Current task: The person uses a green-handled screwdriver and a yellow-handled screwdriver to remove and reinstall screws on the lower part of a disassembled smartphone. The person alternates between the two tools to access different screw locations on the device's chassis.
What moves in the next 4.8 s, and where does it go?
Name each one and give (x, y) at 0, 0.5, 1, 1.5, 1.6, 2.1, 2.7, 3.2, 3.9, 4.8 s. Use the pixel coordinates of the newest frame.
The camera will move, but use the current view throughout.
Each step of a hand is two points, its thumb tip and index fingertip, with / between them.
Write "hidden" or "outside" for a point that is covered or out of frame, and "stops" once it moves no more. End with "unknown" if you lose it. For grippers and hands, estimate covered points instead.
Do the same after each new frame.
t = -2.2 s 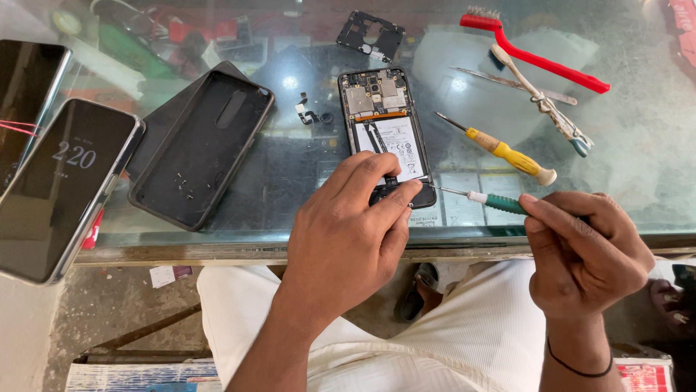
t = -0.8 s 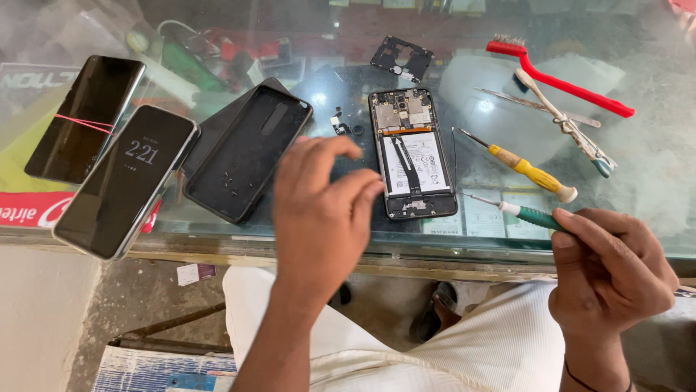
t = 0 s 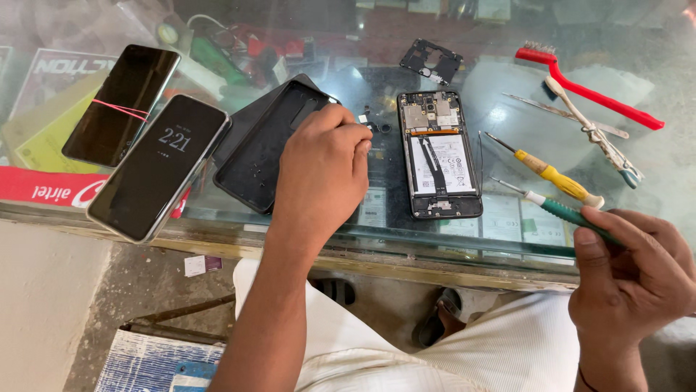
green-handled screwdriver: (559, 209) (553, 211) (544, 215) (538, 215) (536, 214) (551, 217) (541, 229) (545, 232) (562, 210) (614, 176)
tiny screw: hidden hidden hidden hidden hidden hidden (470, 202) (470, 204) (466, 193) (497, 167)
left hand: (366, 140)/(369, 137) (363, 138)/(355, 145) (461, 203)/(456, 197) (453, 195)/(450, 194) (454, 197)/(451, 196) (449, 190)/(449, 180) (459, 198)/(443, 168) (460, 199)/(445, 169) (457, 191)/(444, 152) (458, 197)/(458, 178)
right hand: (583, 228)/(594, 215) (575, 223)/(588, 216) (565, 225)/(582, 215) (559, 224)/(576, 213) (558, 224)/(574, 214) (576, 228)/(587, 220) (559, 234)/(581, 219) (552, 239)/(582, 238) (570, 213)/(624, 210) (621, 190)/outside

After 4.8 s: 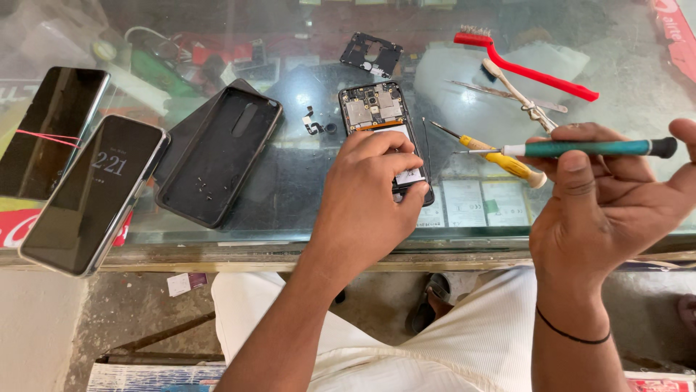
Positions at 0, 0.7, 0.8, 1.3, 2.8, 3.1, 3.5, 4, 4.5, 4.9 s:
green-handled screwdriver: (563, 149) (518, 135) (523, 137) (513, 138) (478, 157) (486, 153) (486, 152) (488, 157) (480, 155) (482, 157)
tiny screw: (456, 152) (437, 186) (440, 189) (440, 191) hidden hidden hidden hidden hidden hidden
right hand: (571, 163)/(658, 134) (520, 156)/(606, 98) (521, 153)/(612, 94) (514, 153)/(590, 94) (447, 181)/(530, 101) (452, 181)/(545, 113) (444, 195)/(551, 103) (451, 182)/(549, 109) (451, 178)/(528, 112) (454, 182)/(530, 117)

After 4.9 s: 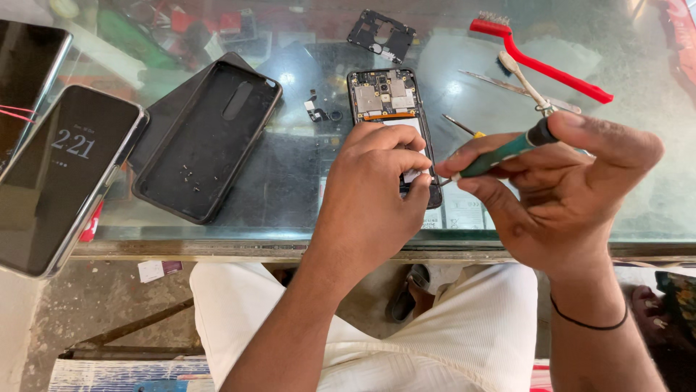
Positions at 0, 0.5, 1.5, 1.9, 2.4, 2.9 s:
green-handled screwdriver: (495, 156) (499, 151) (574, 162) (559, 165) (521, 151) (459, 154)
left hand: (424, 178)/(426, 170) (423, 180)/(424, 170) (419, 168)/(421, 162) (371, 180)/(382, 164) (342, 159)/(341, 146) (320, 145)/(318, 133)
right hand: (461, 180)/(557, 117) (455, 176)/(570, 118) (535, 166)/(657, 153) (535, 177)/(632, 154) (533, 168)/(556, 171) (488, 168)/(499, 152)

